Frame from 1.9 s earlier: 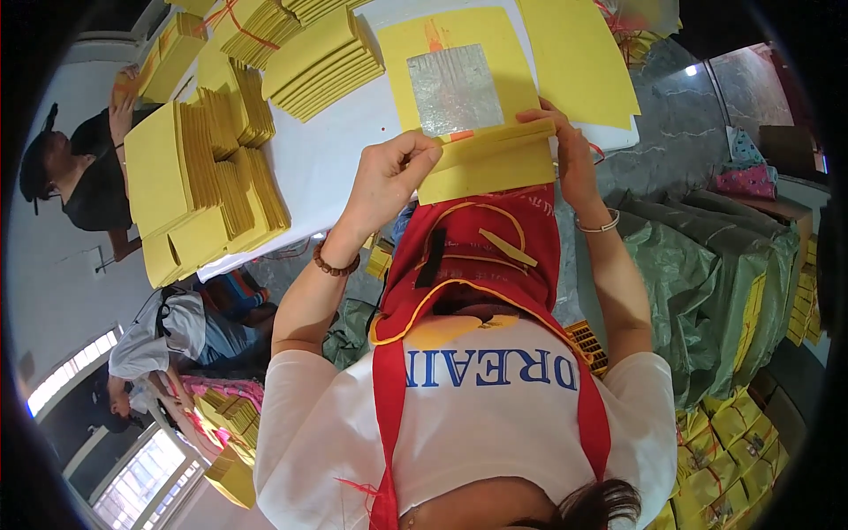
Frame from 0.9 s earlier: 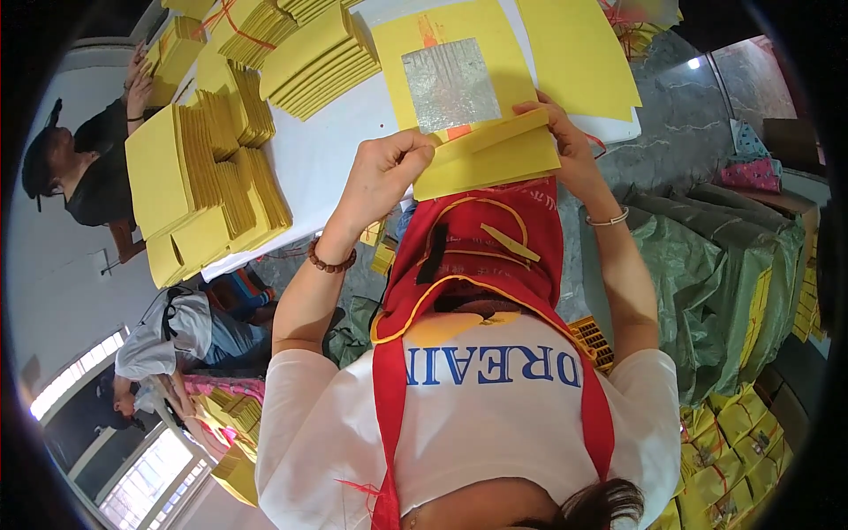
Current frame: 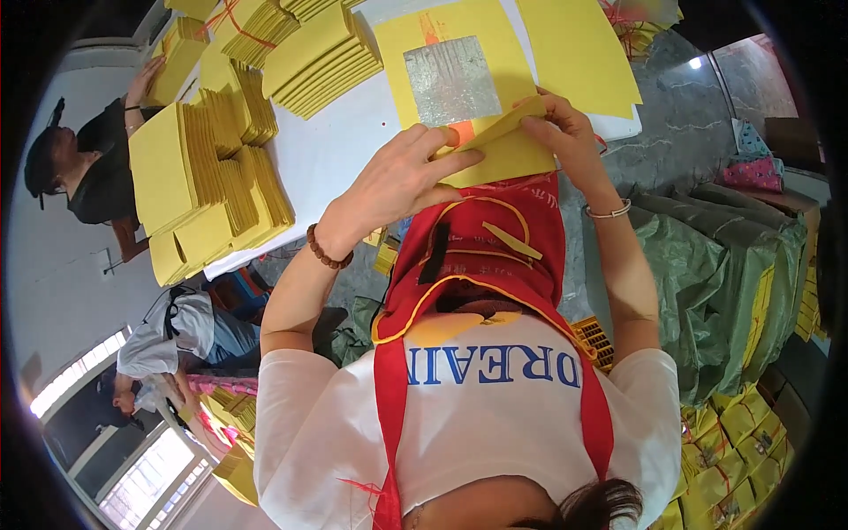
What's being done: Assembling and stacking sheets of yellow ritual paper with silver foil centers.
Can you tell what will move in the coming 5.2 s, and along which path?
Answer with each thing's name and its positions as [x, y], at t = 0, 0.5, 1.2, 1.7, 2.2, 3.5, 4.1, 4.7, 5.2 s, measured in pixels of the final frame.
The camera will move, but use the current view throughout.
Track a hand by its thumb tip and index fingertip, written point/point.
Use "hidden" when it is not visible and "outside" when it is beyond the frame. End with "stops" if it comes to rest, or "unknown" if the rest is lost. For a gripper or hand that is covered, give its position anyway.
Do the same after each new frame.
yellow foil paper packet: [482, 130] [480, 118] [482, 132] [481, 129] [477, 123] [465, 106] [474, 101] [466, 104] [463, 98]
left hand: [452, 194]/[475, 158] [438, 143]/[439, 137] [454, 195]/[469, 159] [452, 183]/[462, 158] [427, 151]/[429, 114] [417, 124]/[416, 123] [454, 115]/[441, 75] [485, 143]/[485, 95] [478, 141]/[498, 100]
right hand: [525, 122]/[518, 108] [532, 131]/[524, 104] [527, 126]/[522, 113] [528, 128]/[522, 111] [530, 123]/[523, 106] [521, 119]/[521, 87] [521, 118]/[524, 89] [507, 184]/[501, 141] [548, 157]/[557, 105]

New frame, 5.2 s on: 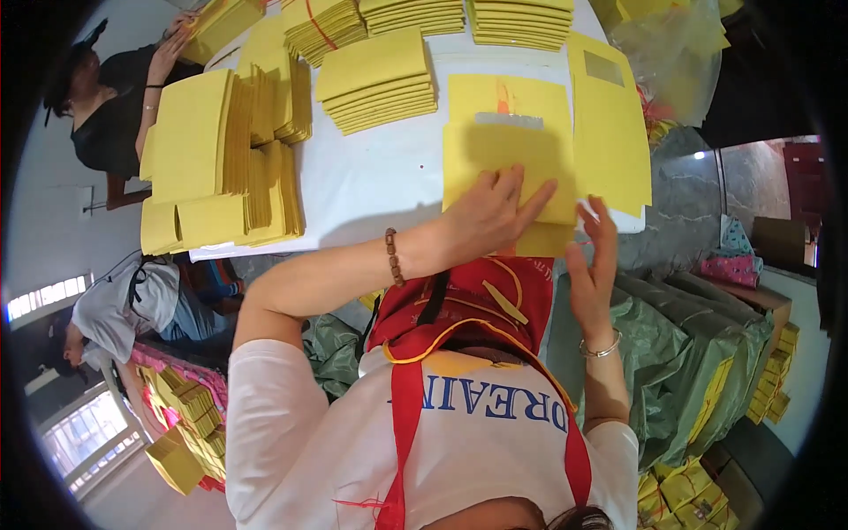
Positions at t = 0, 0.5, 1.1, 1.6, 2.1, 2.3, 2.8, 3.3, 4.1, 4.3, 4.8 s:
stack of folded yellow paper: [376, 79] [376, 79] [376, 85] [378, 82] [389, 79] [387, 80] [387, 69] [385, 78] outside outside outside
yellow foil paper packet: [509, 170] [378, 56] hidden hidden hidden hidden hidden hidden hidden hidden hidden
left hand: [509, 213]/[539, 182] [358, 81]/[381, 47] [370, 91]/[364, 58] [353, 80]/[356, 96] [356, 79]/[349, 89] [356, 80]/[347, 89] [352, 78]/[335, 67] [380, 117]/[337, 78] [392, 139]/[380, 113] [402, 147]/[400, 124] [402, 146]/[398, 125]
right hand: [568, 245]/[588, 201] [589, 198]/[624, 158] [417, 71]/[426, 68] [412, 83]/[435, 77] [420, 91]/[437, 82] [422, 87]/[439, 77] [426, 42]/[438, 23] [428, 90]/[410, 30] outside outside outside

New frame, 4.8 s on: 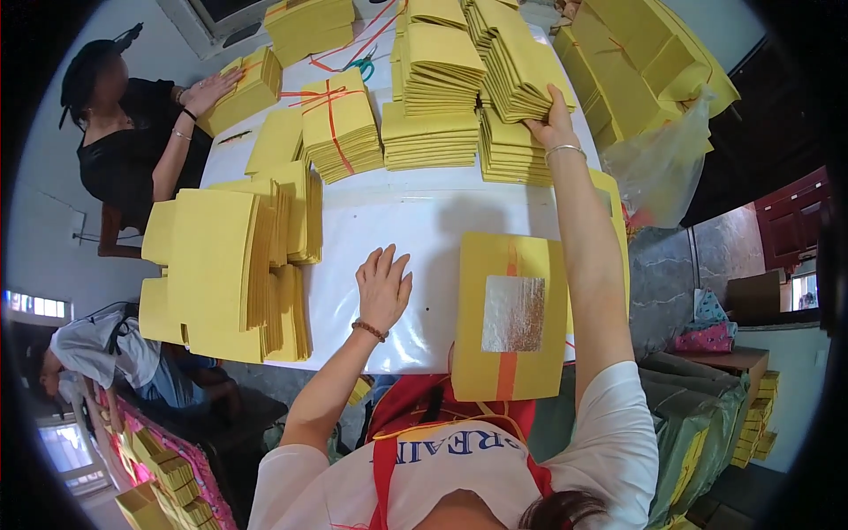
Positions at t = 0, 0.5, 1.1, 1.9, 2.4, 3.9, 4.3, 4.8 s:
stack of folded yellow paper: [527, 74] [532, 73] [518, 74] [531, 92] hidden hidden hidden hidden
pile of flat yellow sheets with silver foil: [513, 315] [513, 315] [513, 315] [513, 312] [510, 304] [513, 320] [512, 315] [517, 265]
left hand: [408, 277]/[406, 257] [412, 278]/[409, 257] [408, 277]/[407, 256] [406, 269]/[403, 249] [452, 300]/[455, 271] [474, 371]/[470, 333] [474, 345]/[454, 304] [479, 392]/[489, 376]
right hand: [553, 84]/[539, 89] [552, 75]/[550, 100] [544, 72]/[583, 101] [564, 281]/[562, 263] [571, 305]/[552, 284] [594, 355]/[580, 306] [597, 358]/[586, 309] [573, 371]/[537, 355]

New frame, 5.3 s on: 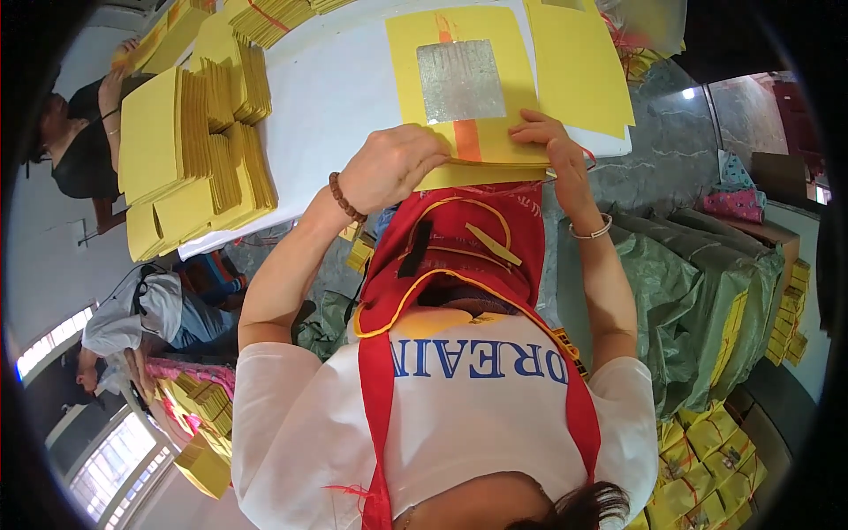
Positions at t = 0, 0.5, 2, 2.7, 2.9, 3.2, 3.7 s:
yellow foil paper packet: [474, 143] [472, 137] [470, 101] [474, 98] [471, 101] stops
left hand: [441, 160]/[440, 154] [438, 146]/[439, 142] [424, 103]/[403, 126] [474, 131]/[481, 84] [491, 156]/[498, 102] [484, 160]/[490, 99] [480, 139]/[498, 102]
right hand: [553, 140]/[517, 138] [516, 152]/[517, 136] [523, 118]/[526, 89] [518, 115]/[525, 88] [516, 119]/[526, 87] [493, 181]/[496, 140] [526, 159]/[524, 122]

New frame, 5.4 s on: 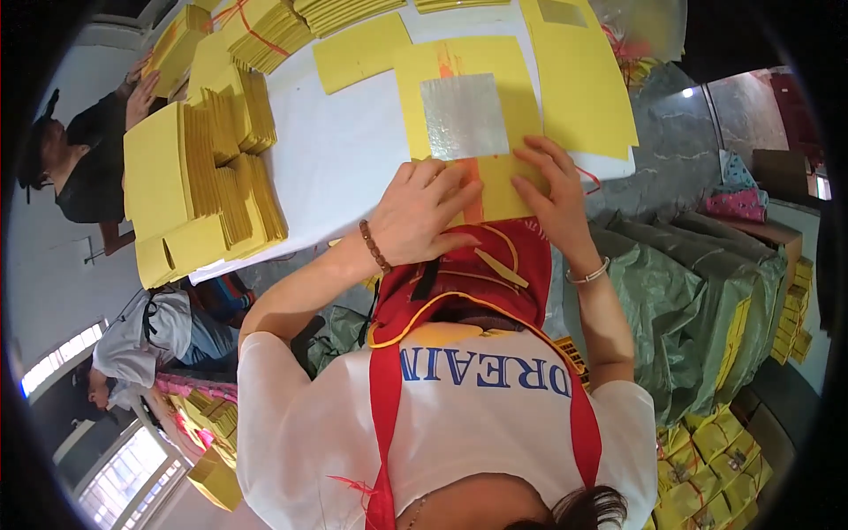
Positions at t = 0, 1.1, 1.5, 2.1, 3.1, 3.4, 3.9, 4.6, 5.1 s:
yellow foil paper packet: [477, 170] [477, 178] [480, 173] [480, 187] [468, 130] [468, 130] [469, 132] [467, 128] [343, 46]
left hand: [461, 220]/[474, 180] [451, 190]/[450, 191] [447, 189]/[450, 187] [420, 208]/[444, 183] [419, 142]/[393, 107] [412, 139]/[382, 97] [494, 172]/[495, 125] [469, 158]/[489, 117] [353, 71]/[358, 35]
right hand: [518, 182]/[519, 154] [563, 165]/[522, 150] [524, 179]/[522, 152] [532, 200]/[530, 181] [516, 143]/[520, 119] [515, 144]/[521, 119] [516, 152]/[526, 116] [538, 185]/[549, 137] [518, 192]/[517, 165]

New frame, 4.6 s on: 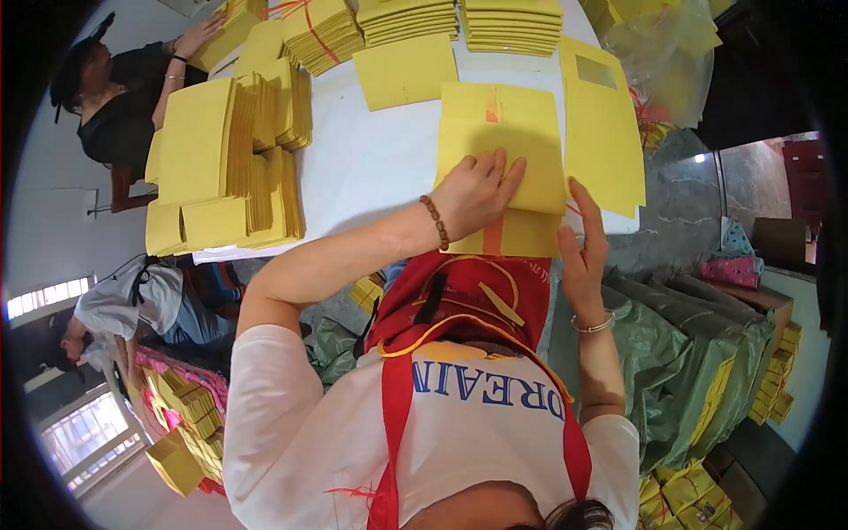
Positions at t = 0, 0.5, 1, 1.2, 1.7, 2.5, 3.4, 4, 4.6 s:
yellow foil paper packet: [500, 167] [399, 66] [411, 77] [410, 75] stops
yellow foil paper packet: hidden hidden hidden hidden [501, 210] [502, 212] [504, 222] [502, 174] [499, 173]
left hand: [495, 195]/[520, 160] [400, 91]/[414, 58] [405, 108]/[424, 76] [404, 108]/[424, 71] [472, 252]/[490, 221] [474, 221]/[472, 221] [440, 233]/[465, 213] [453, 177]/[446, 188] [446, 175]/[435, 161]
right hand: [555, 229]/[572, 188] [534, 233]/[537, 208] [534, 236]/[534, 216] [532, 235]/[533, 216] [530, 227]/[532, 209] [536, 233]/[536, 211] [549, 241]/[550, 219] [542, 199]/[555, 168] [537, 190]/[546, 165]

